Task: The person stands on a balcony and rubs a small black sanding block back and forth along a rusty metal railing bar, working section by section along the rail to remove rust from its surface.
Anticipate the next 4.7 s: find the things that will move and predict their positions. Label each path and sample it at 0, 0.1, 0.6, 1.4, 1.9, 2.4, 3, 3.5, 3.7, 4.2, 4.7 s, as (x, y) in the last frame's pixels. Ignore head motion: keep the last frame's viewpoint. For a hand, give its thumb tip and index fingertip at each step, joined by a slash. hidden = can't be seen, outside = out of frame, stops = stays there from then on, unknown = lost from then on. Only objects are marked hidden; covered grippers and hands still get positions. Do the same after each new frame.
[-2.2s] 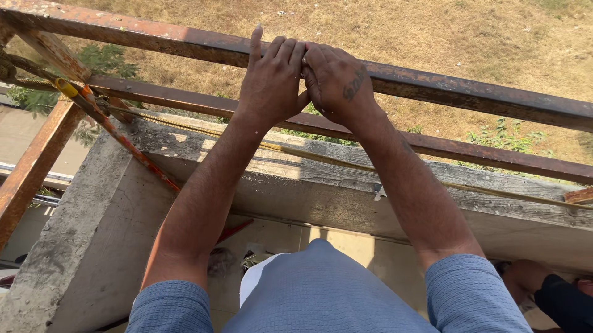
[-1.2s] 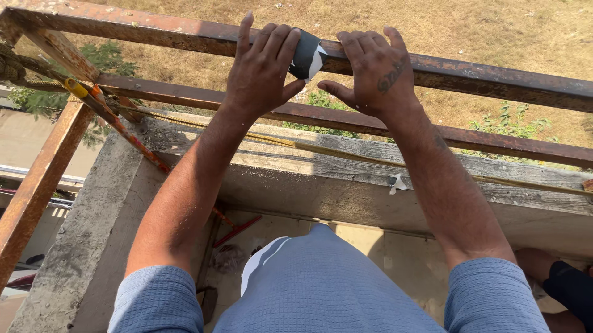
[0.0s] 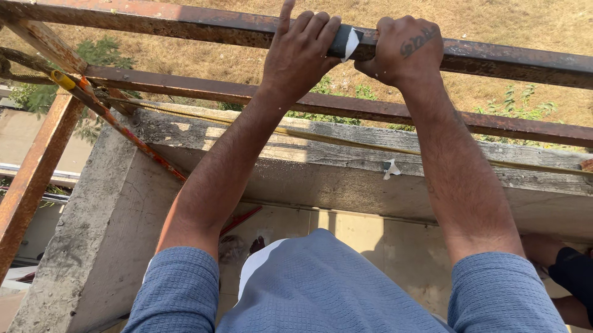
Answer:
small black sanding pad with a white torn edge: (344, 42) (314, 36) (281, 33) (300, 100) (352, 108) (280, 98) (329, 102) (345, 103) (310, 100) (238, 81) (296, 95)
left hand: (339, 61)/(334, 15) (314, 53)/(304, 14) (285, 45)/(275, 16) (304, 116)/(299, 89) (346, 117)/(353, 93) (273, 104)/(277, 95) (322, 104)/(325, 96) (330, 108)/(341, 99) (301, 100)/(308, 94) (228, 81)/(229, 88) (293, 102)/(293, 92)

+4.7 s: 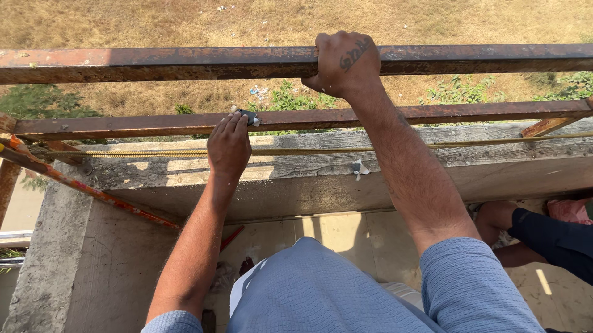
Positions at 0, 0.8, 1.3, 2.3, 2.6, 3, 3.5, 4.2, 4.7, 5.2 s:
small black sanding pad with a white torn edge: (247, 117) (314, 111) (325, 113) (226, 114) (206, 111) (237, 110) (186, 44) (307, 45) stops
left hand: (246, 124)/(244, 113) (312, 122)/(309, 107) (315, 124)/(326, 110) (220, 127)/(222, 111) (200, 120)/(199, 108) (229, 122)/(230, 107) (184, 64)/(175, 41) (302, 69)/(297, 42) (309, 60)/(302, 39) (310, 59)/(294, 39)
right hand: (305, 80)/(331, 59) (305, 80)/(331, 59) (306, 80)/(332, 59) (306, 82)/(333, 61) (306, 82)/(332, 62) (308, 82)/(336, 66) (304, 82)/(331, 58) (309, 74)/(330, 57) (307, 67)/(332, 56) (311, 63)/(332, 54)

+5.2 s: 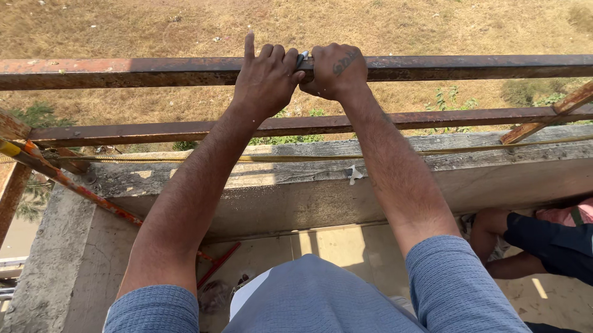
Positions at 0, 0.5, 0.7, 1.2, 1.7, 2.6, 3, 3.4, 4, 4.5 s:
small black sanding pad with a white torn edge: (301, 58) (248, 62) (251, 65) (248, 61) (240, 59) (286, 67) (191, 71) (230, 76) (170, 77) (271, 74)
left hand: (304, 72)/(289, 55) (254, 76)/(235, 62) (258, 77)/(240, 63) (256, 64)/(238, 63) (242, 58)/(230, 63) (290, 78)/(280, 58) (190, 85)/(186, 69) (224, 87)/(223, 81) (165, 96)/(162, 84) (266, 87)/(266, 70)
right hand: (304, 77)/(323, 69) (311, 91)/(333, 74) (312, 92)/(335, 76) (311, 92)/(331, 73) (293, 80)/(309, 69) (292, 75)/(309, 68) (293, 83)/(309, 70) (290, 80)/(311, 70) (291, 78)/(314, 70) (298, 80)/(314, 71)

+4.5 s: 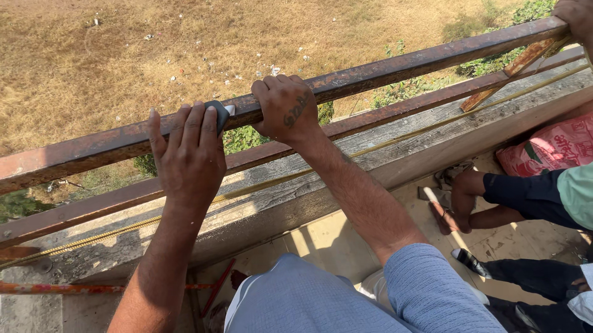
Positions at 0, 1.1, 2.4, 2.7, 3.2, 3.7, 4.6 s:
small black sanding pad with a white torn edge: (217, 116) (80, 163) (54, 156) (146, 129) (241, 98) (243, 102) (247, 108)
left hand: (215, 131)/(210, 114) (84, 181)/(73, 164) (73, 167)/(74, 153) (149, 139)/(141, 125) (230, 115)/(227, 88) (235, 107)/(234, 104) (234, 118)/(243, 107)
right hand: (249, 112)/(263, 100) (261, 116)/(268, 101) (247, 109)/(262, 96) (244, 108)/(262, 95) (251, 122)/(248, 84) (254, 101)/(258, 98) (260, 112)/(259, 105)

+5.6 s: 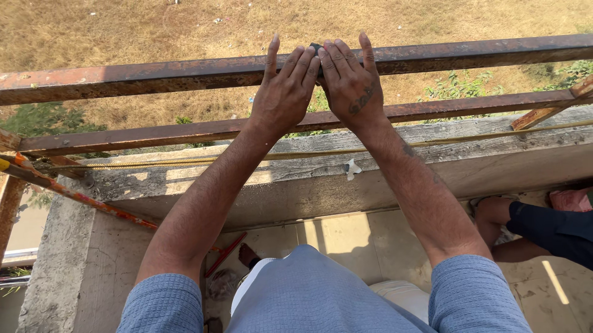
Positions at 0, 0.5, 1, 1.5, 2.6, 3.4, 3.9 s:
small black sanding pad with a white torn edge: (316, 51) (374, 48) (379, 52) (374, 53) (244, 65) (321, 56) (396, 50)
left hand: (310, 77)/(313, 53) (366, 69)/(374, 43) (347, 65)/(357, 31) (242, 89)/(210, 46) (236, 83)/(217, 68) (236, 93)/(214, 71) (232, 94)/(209, 75)
right hand: (317, 74)/(323, 49) (367, 70)/(384, 48) (360, 81)/(375, 43) (363, 67)/(364, 50) (245, 79)/(232, 66) (320, 71)/(313, 61) (398, 66)/(390, 54)

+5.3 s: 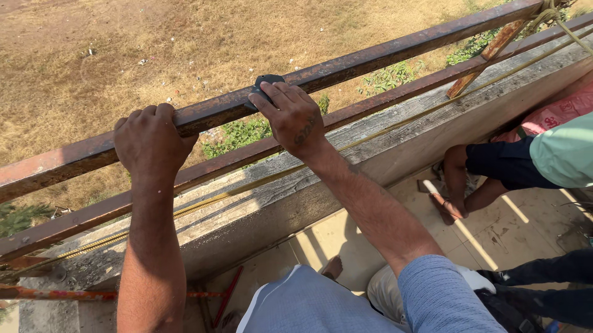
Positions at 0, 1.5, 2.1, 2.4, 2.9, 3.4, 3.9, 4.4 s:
small black sanding pad with a white torn edge: (267, 87) (352, 105) (266, 141) (238, 153) (197, 176) (229, 156) (251, 144) (272, 136)
right hand: (267, 105)/(255, 94) (356, 104)/(353, 98) (275, 144)/(271, 136) (251, 157)/(242, 147) (210, 182)/(199, 178) (232, 167)/(225, 163) (259, 155)/(248, 148) (279, 142)/(270, 137)

